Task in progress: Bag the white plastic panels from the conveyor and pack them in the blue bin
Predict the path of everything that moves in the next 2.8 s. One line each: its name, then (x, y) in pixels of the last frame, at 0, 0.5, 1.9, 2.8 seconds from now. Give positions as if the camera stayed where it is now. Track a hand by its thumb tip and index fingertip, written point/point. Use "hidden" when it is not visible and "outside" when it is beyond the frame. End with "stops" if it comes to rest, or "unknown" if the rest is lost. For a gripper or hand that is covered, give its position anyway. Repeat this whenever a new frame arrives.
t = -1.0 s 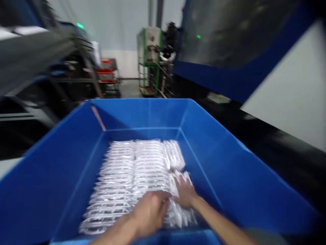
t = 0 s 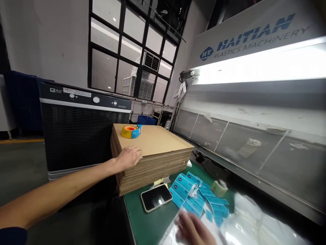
brown cardboard sheet: (153, 140) (152, 142) (140, 137) (139, 139)
blue tape dispenser with yellow tape: (131, 131) (134, 133) (132, 124) (125, 134)
left hand: (143, 157)/(141, 156) (142, 140)/(142, 135) (125, 127)/(129, 124) (111, 142)/(117, 139)

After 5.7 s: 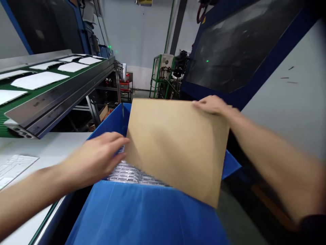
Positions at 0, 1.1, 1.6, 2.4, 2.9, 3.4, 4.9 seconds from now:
brown cardboard sheet: (176, 146) (149, 159) (133, 149) hidden hidden hidden hidden
white slotted plastic panel: (9, 97) (9, 97) (9, 97) outside outside hidden outside
right hand: (197, 101)/(202, 104) (166, 162)/(169, 156) unknown

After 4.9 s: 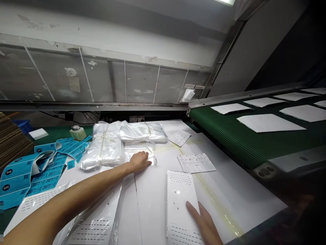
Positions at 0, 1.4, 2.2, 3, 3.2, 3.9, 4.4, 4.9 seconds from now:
white slotted plastic panel: (182, 208) (161, 186) (145, 165) (159, 194) (150, 194) (155, 194) (184, 200) (183, 188)
clear plastic bag: (139, 155) (140, 155) (139, 156) (156, 159) (153, 158) (151, 164) (193, 174) (190, 166)
left hand: (150, 161)/(147, 160) (143, 151)/(143, 148) (148, 154)/(144, 155) (158, 154)/(156, 158) (152, 151)/(151, 154) (154, 167)/(155, 171) (183, 178)/(172, 153) (184, 188)/(184, 178)
right hand: (188, 199)/(186, 198) (167, 177)/(165, 175) (146, 155)/(141, 159) (165, 206)/(157, 204) (159, 194)/(152, 193) (163, 187)/(156, 178) (191, 217)/(207, 205) (201, 204)/(208, 183)

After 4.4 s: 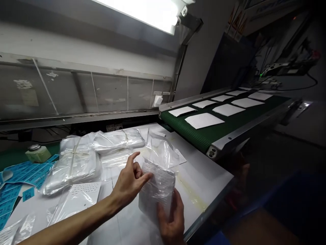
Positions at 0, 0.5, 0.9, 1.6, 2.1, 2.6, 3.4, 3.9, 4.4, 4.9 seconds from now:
white slotted plastic panel: (156, 192) (154, 182) (154, 182) (156, 177) (137, 177) (111, 187) outside stops
clear plastic bag: (160, 167) (157, 161) (162, 171) (159, 170) (137, 187) (112, 201) outside stops
white ribbed plastic panel: (182, 111) (182, 111) (182, 111) (182, 111) (182, 111) (182, 111) (182, 111) (171, 111) (165, 128) (144, 196)
white slotted plastic panel: (204, 120) (204, 120) (204, 120) (204, 120) (204, 120) (204, 120) (204, 120) (193, 120) (167, 162) (139, 207)
left hand: (149, 171)/(141, 153) (151, 180)/(152, 172) (149, 179)/(155, 169) (151, 187)/(154, 174) (139, 171)/(142, 172) (111, 190)/(117, 181) unknown
right hand: (162, 205)/(174, 190) (166, 189)/(172, 171) (159, 190)/(161, 180) (152, 200)/(157, 186) (144, 201)/(161, 180) (138, 203)/(141, 179) (132, 175)/(139, 159) (187, 128)/(189, 122) (184, 190)/(173, 181) (169, 229)/(148, 221)

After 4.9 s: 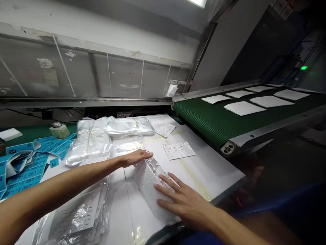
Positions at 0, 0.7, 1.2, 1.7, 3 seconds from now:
white slotted plastic panel: (153, 187) (155, 190) (149, 184) (147, 182) (159, 182)
left hand: (153, 154)/(153, 162) (145, 141)/(144, 148) (135, 151)/(138, 150) (131, 150)/(130, 154) (135, 160)/(133, 161)
right hand: (177, 210)/(158, 200) (175, 200)/(173, 194) (165, 196)/(160, 173) (160, 196)/(153, 177) (167, 176)/(171, 168)

